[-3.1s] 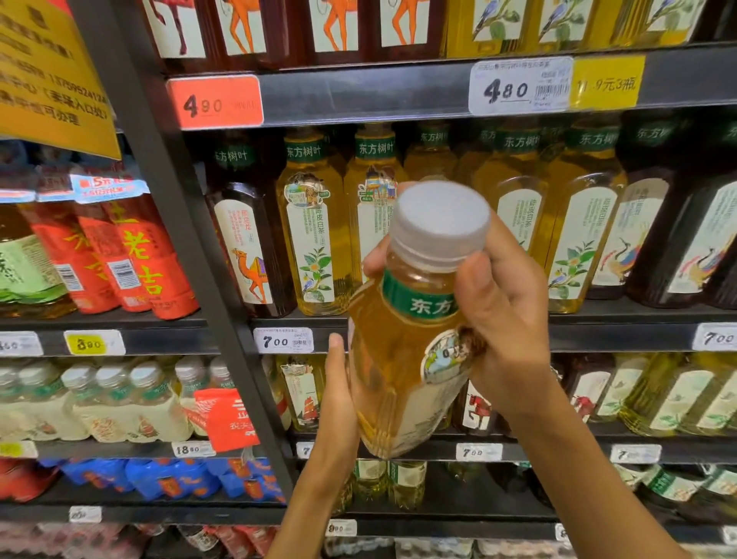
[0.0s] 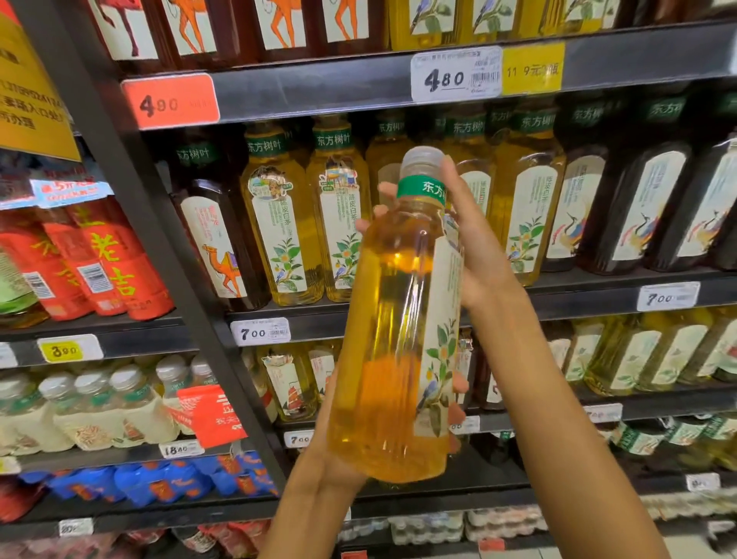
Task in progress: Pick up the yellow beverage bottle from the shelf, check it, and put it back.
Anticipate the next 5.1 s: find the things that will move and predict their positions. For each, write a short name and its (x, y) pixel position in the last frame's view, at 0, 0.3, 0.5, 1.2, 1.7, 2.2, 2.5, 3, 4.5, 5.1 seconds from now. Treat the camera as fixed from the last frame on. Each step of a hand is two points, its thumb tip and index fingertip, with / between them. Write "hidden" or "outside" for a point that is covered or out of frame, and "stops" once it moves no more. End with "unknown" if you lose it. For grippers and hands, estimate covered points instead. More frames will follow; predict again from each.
yellow tea bottle with round sticker: (401, 328) (404, 324) (407, 329) (417, 321) (412, 327) (414, 288) (405, 294) (404, 299) (413, 301) (395, 300)
right hand: (430, 165)/(381, 194) (418, 166)/(390, 196) (413, 174)/(391, 199) (400, 233)/(395, 241) (414, 182)/(385, 205) (443, 162)/(397, 171) (428, 183)/(378, 182) (420, 167)/(373, 168) (423, 158)/(392, 190) (410, 170)/(373, 191)

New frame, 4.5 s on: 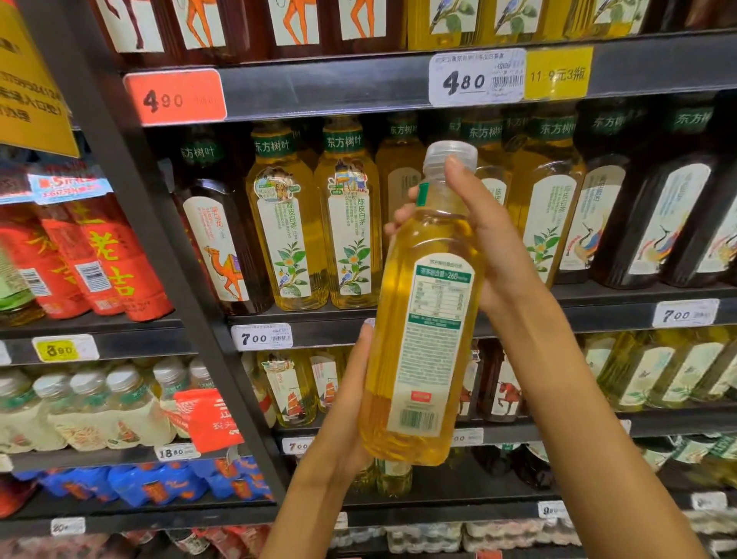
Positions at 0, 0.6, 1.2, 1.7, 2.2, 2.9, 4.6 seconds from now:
yellow tea bottle with round sticker: (424, 313) (405, 311) (427, 294) (420, 249) (417, 226) (415, 218) (419, 217)
yellow tea bottle with green neck band: (491, 190) (491, 190) (491, 190) (491, 190) (491, 190) (491, 190) (579, 232)
left hand: (376, 328)/(418, 325) (372, 316)/(432, 343) (385, 312)/(420, 311) (444, 327)/(386, 265) (446, 298)/(386, 248) (430, 303)/(387, 278) (520, 298)/(469, 272)
right hand: (440, 164)/(406, 196) (425, 175)/(384, 196) (426, 165)/(415, 179) (409, 128)/(416, 152) (404, 121)/(427, 158) (419, 194)/(447, 168) (505, 115)/(493, 146)

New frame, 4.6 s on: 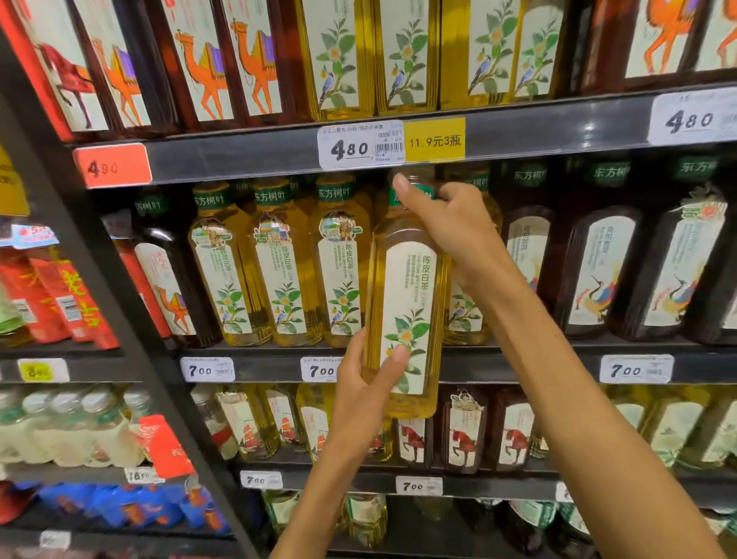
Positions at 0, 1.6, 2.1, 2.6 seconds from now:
yellow tea bottle with green neck band: (407, 294) (387, 384) (384, 377) (381, 368)
left hand: (407, 349)/(386, 317) (369, 372)/(418, 387) unknown
right hand: (394, 176)/(399, 200) (410, 222)/(392, 245) unknown

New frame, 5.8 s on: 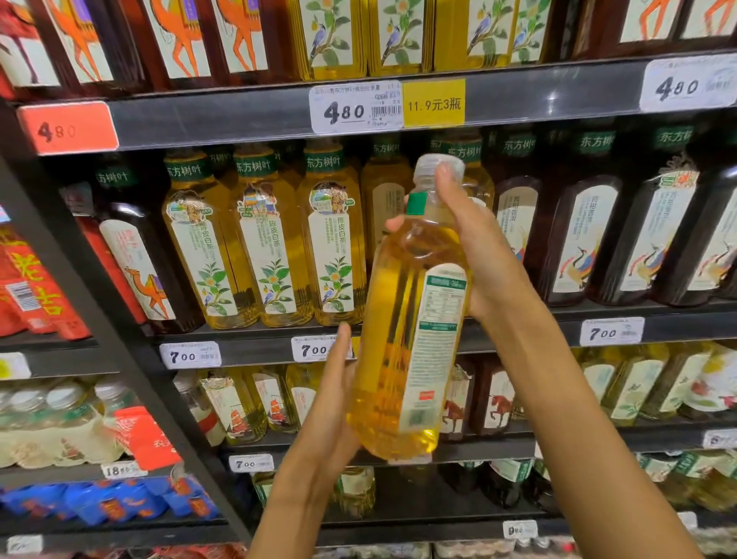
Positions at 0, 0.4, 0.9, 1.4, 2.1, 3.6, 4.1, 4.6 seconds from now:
yellow tea bottle with green neck band: (415, 317) (407, 330) (402, 338) (402, 332) (411, 348) (403, 235) (396, 227) (389, 221)
left hand: (356, 329)/(410, 332) (343, 337)/(396, 335) (376, 354)/(432, 377) (357, 347)/(408, 345) (370, 350)/(451, 356) (408, 291)/(364, 260) (409, 291)/(370, 260) (411, 300)/(362, 267)
right hand: (433, 175)/(402, 204) (419, 190)/(374, 225) (421, 183)/(385, 206) (414, 178)/(391, 205) (412, 231)/(394, 244) (399, 145)/(405, 167) (390, 155)/(393, 163) (394, 175)/(420, 201)

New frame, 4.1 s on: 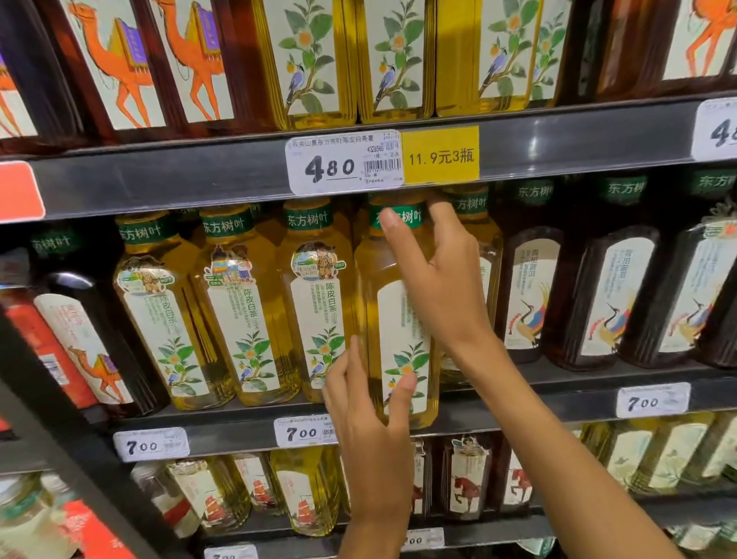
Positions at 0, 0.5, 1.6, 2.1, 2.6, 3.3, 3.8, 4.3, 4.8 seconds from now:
yellow tea bottle with green neck band: (400, 313) (393, 296) stops
yellow tea bottle with green neck band: (478, 277) (478, 277) (478, 277) (488, 351) (505, 442) (517, 503) (537, 512) (491, 473) (498, 460)
left hand: (416, 377)/(366, 328) (417, 372)/(357, 333) (465, 394)/(429, 342) (502, 437)/(435, 350) (499, 527)/(493, 452) (480, 528)/(497, 478) (458, 490)/(484, 472) (433, 481)/(474, 452) (430, 470)/(467, 435)
right hand: (387, 212)/(391, 218) (393, 235)/(423, 258) (455, 236)/(474, 229) (506, 214)/(474, 235) (515, 227)/(452, 247) (574, 271)/(469, 290) (617, 259)/(504, 283) (482, 244)/(442, 268) (483, 242)/(464, 277)

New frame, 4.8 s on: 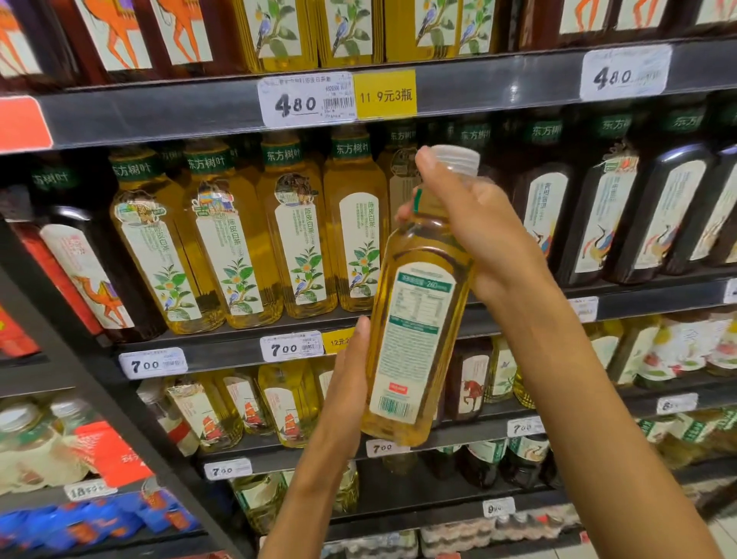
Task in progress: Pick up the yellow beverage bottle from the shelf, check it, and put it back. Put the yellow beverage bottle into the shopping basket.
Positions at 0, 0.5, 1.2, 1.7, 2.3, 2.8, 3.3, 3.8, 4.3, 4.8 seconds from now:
yellow tea bottle with green neck band: (419, 309) (413, 325) (408, 323) (410, 324) (433, 350) (434, 349) (464, 374) outside hidden hidden
left hand: (376, 328)/(412, 321) (369, 326)/(414, 338) (350, 330)/(397, 323) (360, 326)/(406, 321) (388, 341)/(448, 349) (392, 356)/(432, 335) (431, 370)/(462, 380) outside unknown
right hand: (414, 159)/(404, 193) (412, 170)/(390, 195) (396, 163)/(385, 188) (404, 173)/(386, 195) (411, 212)/(393, 235) (421, 225)/(401, 242) (549, 247)/(518, 260) outside unknown

